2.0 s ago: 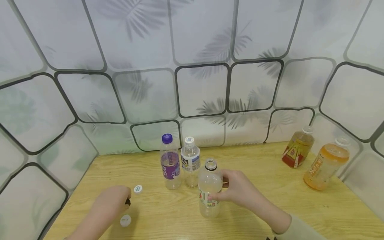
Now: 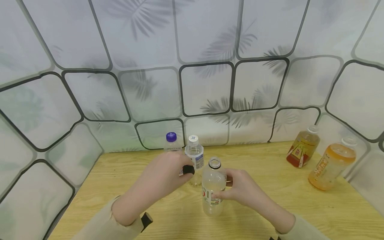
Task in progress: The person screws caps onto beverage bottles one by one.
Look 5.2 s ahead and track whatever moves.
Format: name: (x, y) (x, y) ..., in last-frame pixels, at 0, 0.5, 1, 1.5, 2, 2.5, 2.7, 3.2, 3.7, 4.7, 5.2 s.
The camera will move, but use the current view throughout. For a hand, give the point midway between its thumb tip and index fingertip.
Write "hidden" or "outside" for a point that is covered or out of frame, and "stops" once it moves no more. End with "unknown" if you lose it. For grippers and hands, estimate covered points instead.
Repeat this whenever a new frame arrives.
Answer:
black bottle cap: (188, 170) (201, 161) (210, 157) (215, 158) stops
left hand: (193, 173) (206, 164) (215, 160) (220, 161) (220, 162) (220, 161) (219, 157) (218, 162) (219, 158) (222, 159) (220, 162)

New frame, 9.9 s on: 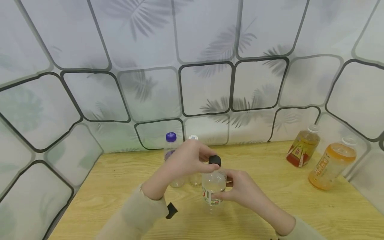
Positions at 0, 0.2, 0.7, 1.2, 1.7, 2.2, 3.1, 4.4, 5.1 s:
left hand: (219, 166) (220, 165) (220, 167) (221, 167) (221, 162) (220, 165) (210, 166) (209, 183) (211, 183)

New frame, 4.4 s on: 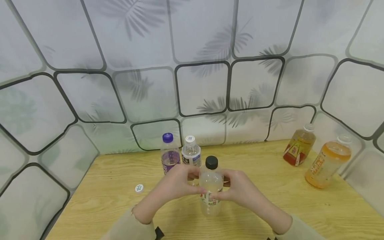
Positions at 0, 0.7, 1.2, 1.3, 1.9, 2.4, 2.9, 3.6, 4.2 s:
clear bottle with white label: (211, 189) (212, 189) (216, 186) (217, 184) (219, 173) (218, 166) (216, 165) (213, 165) (212, 163)
black bottle cap: (211, 162) (212, 162) (218, 159) (219, 157) (222, 145) (221, 139) (217, 138) (215, 138) (212, 137)
left hand: (207, 184) (208, 184) (212, 181) (213, 179) (213, 172) (211, 171) stops
right hand: (208, 185) (209, 185) (213, 183) (214, 181) (217, 169) (216, 165) (214, 163) (213, 161) (211, 160)

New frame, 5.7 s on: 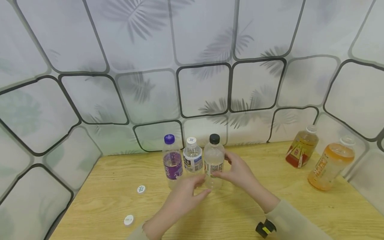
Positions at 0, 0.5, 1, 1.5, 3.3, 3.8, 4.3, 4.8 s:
left hand: (209, 183) (194, 185) (178, 185) (161, 182) (142, 188) (143, 189) (144, 189) (143, 192)
right hand: (214, 162) (227, 169) (238, 173) (251, 177) (331, 194) unknown

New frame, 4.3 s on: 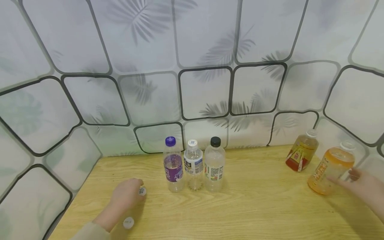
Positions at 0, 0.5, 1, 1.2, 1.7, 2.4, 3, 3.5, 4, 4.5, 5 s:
orange-labelled bottle: (331, 169) (331, 169) (329, 169) (329, 168) (329, 167) (312, 162) (286, 162) (271, 165) (256, 168) (243, 175) (228, 184)

